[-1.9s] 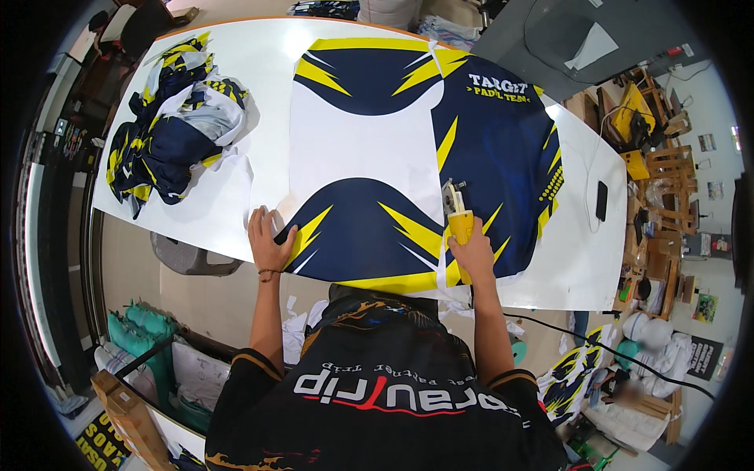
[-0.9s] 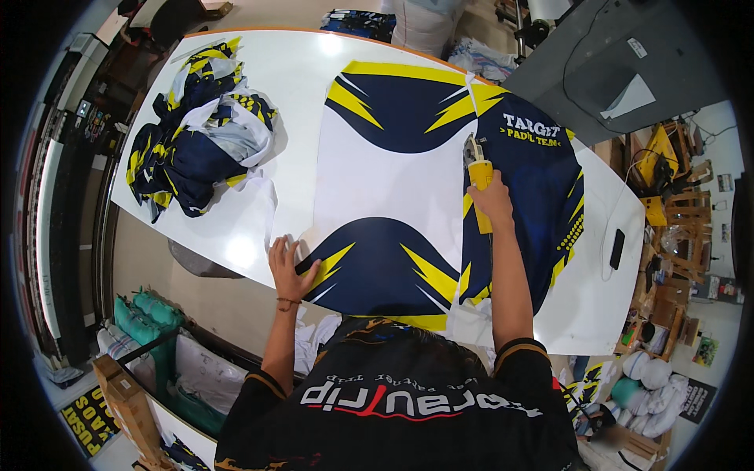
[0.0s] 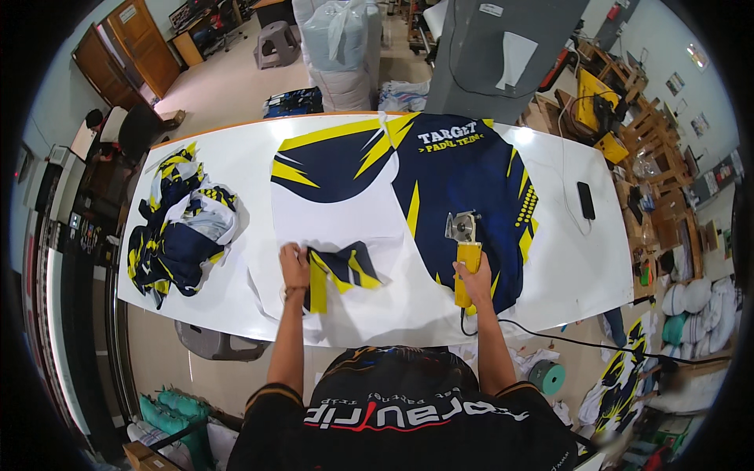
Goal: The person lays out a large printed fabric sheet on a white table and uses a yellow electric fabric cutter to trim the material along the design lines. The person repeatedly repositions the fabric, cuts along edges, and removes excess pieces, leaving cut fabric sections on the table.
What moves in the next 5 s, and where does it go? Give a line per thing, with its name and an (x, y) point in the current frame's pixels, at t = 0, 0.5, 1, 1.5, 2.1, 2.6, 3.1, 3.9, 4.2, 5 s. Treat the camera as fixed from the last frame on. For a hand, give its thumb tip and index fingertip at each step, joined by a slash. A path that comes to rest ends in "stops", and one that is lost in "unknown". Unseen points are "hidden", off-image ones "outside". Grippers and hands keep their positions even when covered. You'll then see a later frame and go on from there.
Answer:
yellow electric fabric cutter: (468, 253) (526, 288) (482, 318) (465, 319) (435, 295) (431, 281) (434, 264) (425, 229) (410, 215) (398, 206)
navy and yellow sleeve panel: (342, 268) (386, 325) (386, 327) (393, 318) (365, 328) (366, 329) (367, 329) (363, 332) stops
navy and yellow sleeve panel: (332, 160) (338, 257) (335, 263) (324, 257) stops
left hand: (308, 254)/(300, 249) (355, 323)/(339, 319) (335, 288)/(307, 263) (394, 323)/(392, 312) (360, 318)/(357, 305) (361, 318)/(358, 306) (362, 319)/(358, 306) (362, 324)/(358, 310) (363, 325)/(359, 311) (356, 322)/(351, 309)
right hand: (457, 264)/(468, 255) (515, 297)/(526, 286) (472, 331)/(486, 315) (461, 341)/(479, 315) (429, 313)/(450, 295) (423, 296)/(445, 278) (431, 284)/(448, 265) (431, 245)/(436, 219) (419, 229)/(420, 203) (405, 221)/(412, 201)

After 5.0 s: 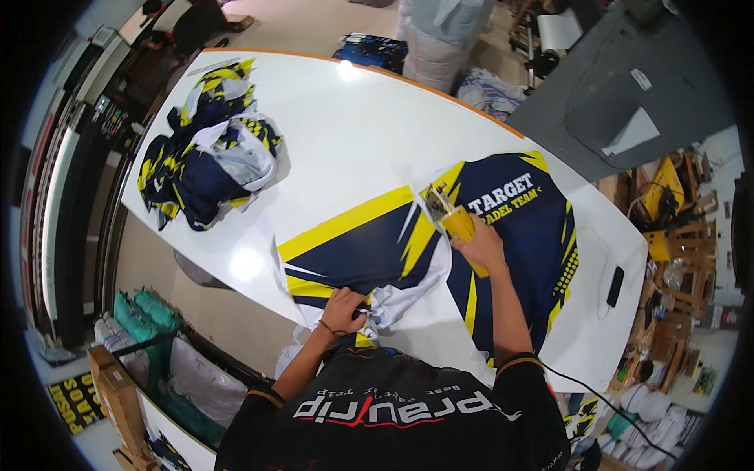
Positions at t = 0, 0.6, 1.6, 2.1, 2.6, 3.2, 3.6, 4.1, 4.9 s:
yellow electric fabric cutter: (455, 221) (507, 373) (509, 345) (488, 335) (470, 364) (447, 386) (453, 376) (459, 366) (481, 326)
navy jersey panel with TARGET lettering: (518, 247) (510, 259) (405, 209) (407, 194) (391, 206) (388, 213) stops
navy and yellow sleeve panel: (363, 327) (347, 317) stops
left hand: (364, 317)/(364, 302) (450, 271)/(460, 245) (411, 203)/(414, 178) (445, 203)/(440, 165) (405, 307)/(419, 271) (432, 324)/(443, 294) (434, 315)/(443, 281) unknown
right hand: (456, 241)/(470, 220) (496, 378)/(500, 373) (498, 350)/(502, 346) (478, 342)/(484, 337) (456, 374)/(475, 369) (432, 395)/(457, 390) (438, 387)/(465, 379) (445, 377)/(471, 369) (467, 337)/(489, 329)

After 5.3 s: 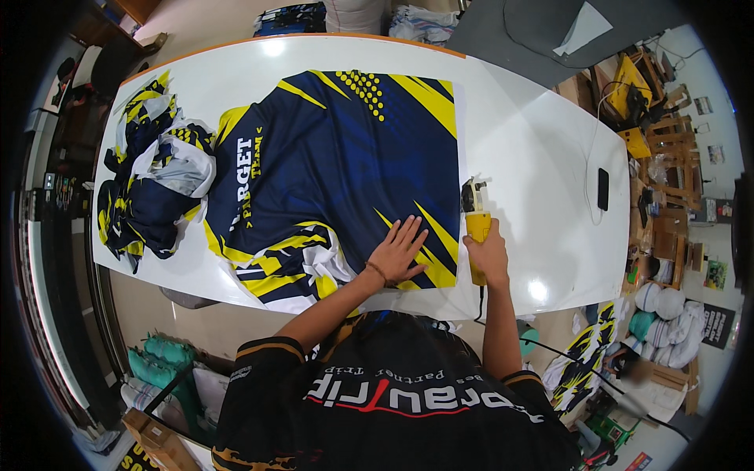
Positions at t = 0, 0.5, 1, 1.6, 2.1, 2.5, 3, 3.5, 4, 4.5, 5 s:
yellow electric fabric cutter: (477, 224) (477, 178) (475, 125) (472, 82) (517, 171) (540, 246) (538, 246) (540, 235) (558, 228) (567, 243) (567, 243)
navy jersey panel with TARGET lettering: (344, 171) (344, 171) (344, 171) (344, 171) (314, 147) (233, 124) (93, 102) (135, 120) stops
navy and yellow sleeve panel: (332, 290) (332, 290) (332, 290) (332, 290) (332, 290) (332, 290) (332, 290) (332, 290) (332, 290) (332, 290) (373, 199)
navy and yellow sleeve panel: (279, 266) (279, 266) (279, 266) (279, 266) (279, 266) (279, 266) (279, 266) (279, 266) (279, 266) (279, 266) (430, 185)
thin white fabric strip: (464, 253) (464, 253) (464, 253) (464, 253) (464, 253) (464, 253) (464, 253) (464, 253) (450, 216) (188, 400) hidden
right hand: (469, 238)/(486, 225) (468, 197)/(487, 186) (466, 152)/(485, 139) (462, 108)/(479, 95) (508, 178)/(518, 171) (535, 229)/(536, 232) (537, 234)/(534, 237) (538, 230)/(533, 233) (535, 197)/(547, 195) (348, 229)/(339, 222) (490, 176)/(488, 173)

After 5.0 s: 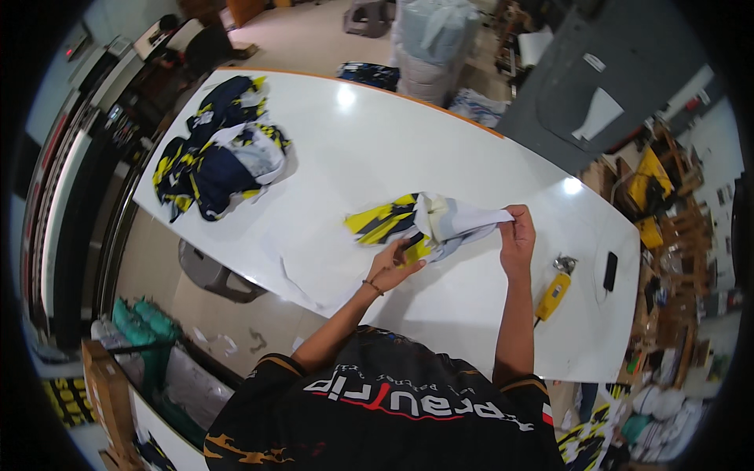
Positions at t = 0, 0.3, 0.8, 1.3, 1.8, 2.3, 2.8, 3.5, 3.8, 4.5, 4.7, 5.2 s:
yellow electric fabric cutter: (555, 290) (555, 290) (555, 290) (555, 290) (555, 290) (550, 293) (551, 292) (501, 339) (470, 352) (474, 341) (475, 335) (484, 311)
navy and yellow sleeve panel: (406, 226) (500, 246) (414, 186) (348, 109) (345, 150) (461, 263) (433, 262) (412, 255) stops
navy and yellow sleeve panel: (454, 224) (515, 254) (584, 295) (554, 153) (568, 135) (539, 202) stops
left hand: (425, 271)/(409, 240) (474, 243)/(474, 237) (365, 77)/(350, 62) (295, 35)/(297, 22) (287, 218)/(313, 197) (436, 301)/(446, 281) (372, 249)/(378, 202) (398, 317)/(395, 276) (398, 310)/(392, 270) unknown
right hand: (501, 216)/(500, 214) (534, 220)/(534, 214) (635, 229)/(635, 212) (606, 126)/(606, 116) (608, 162)/(605, 142) (560, 276)/(575, 288) (548, 287)/(547, 294) (492, 344)/(507, 339) (459, 368)/(488, 353) (462, 356)/(489, 338) (462, 351)/(490, 332) (470, 326)/(496, 306)

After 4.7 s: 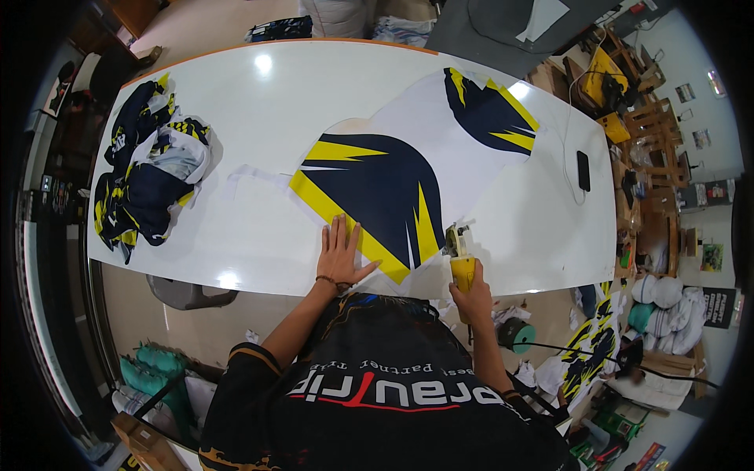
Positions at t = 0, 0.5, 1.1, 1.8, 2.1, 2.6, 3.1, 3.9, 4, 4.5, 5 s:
yellow electric fabric cutter: (461, 264) (459, 233) (459, 190) (434, 139) (415, 124) (372, 114) (330, 111) (536, 204) (536, 228) (479, 276) (439, 255)
navy and yellow sleeve panel: (371, 198) (371, 198) (371, 198) (371, 198) (371, 198) (371, 198) (371, 198) (351, 190) (383, 198) (341, 217) (331, 223)
right hand: (452, 286)/(476, 259) (453, 258)/(475, 231) (462, 221)/(474, 190) (456, 176)/(450, 141) (444, 158)/(431, 126) (409, 143)/(388, 114) (360, 133)/(355, 111) (529, 219)/(535, 215) (526, 243)/(532, 237) (466, 292)/(477, 285) (435, 280)/(453, 269)

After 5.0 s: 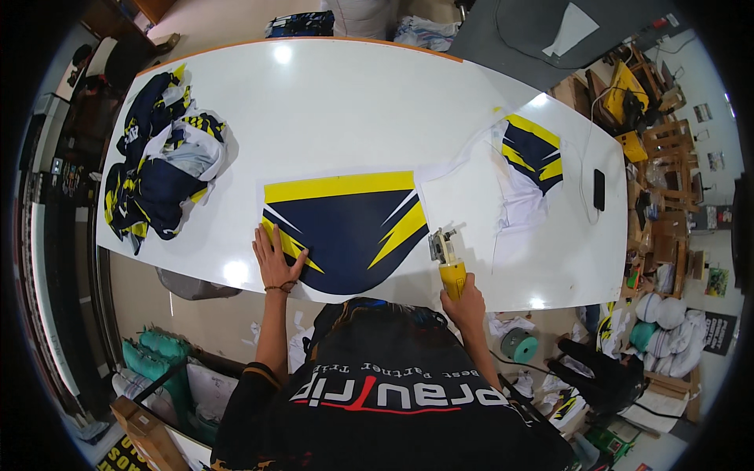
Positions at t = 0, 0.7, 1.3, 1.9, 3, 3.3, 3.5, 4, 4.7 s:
yellow electric fabric cutter: (451, 271) (450, 248) (439, 210) (456, 179) (443, 289) (441, 278) (440, 272) (433, 234) (416, 160)
navy and yellow sleeve panel: (345, 228) (345, 230) (345, 230) (310, 213) (351, 192) stops
right hand: (444, 292)/(463, 282) (445, 271)/(463, 260) (436, 231)/(455, 219) (450, 198)/(467, 185) (437, 311)/(456, 298) (433, 299)/(453, 288) (433, 292)/(452, 281) (429, 255)/(448, 243) (409, 180)/(429, 165)

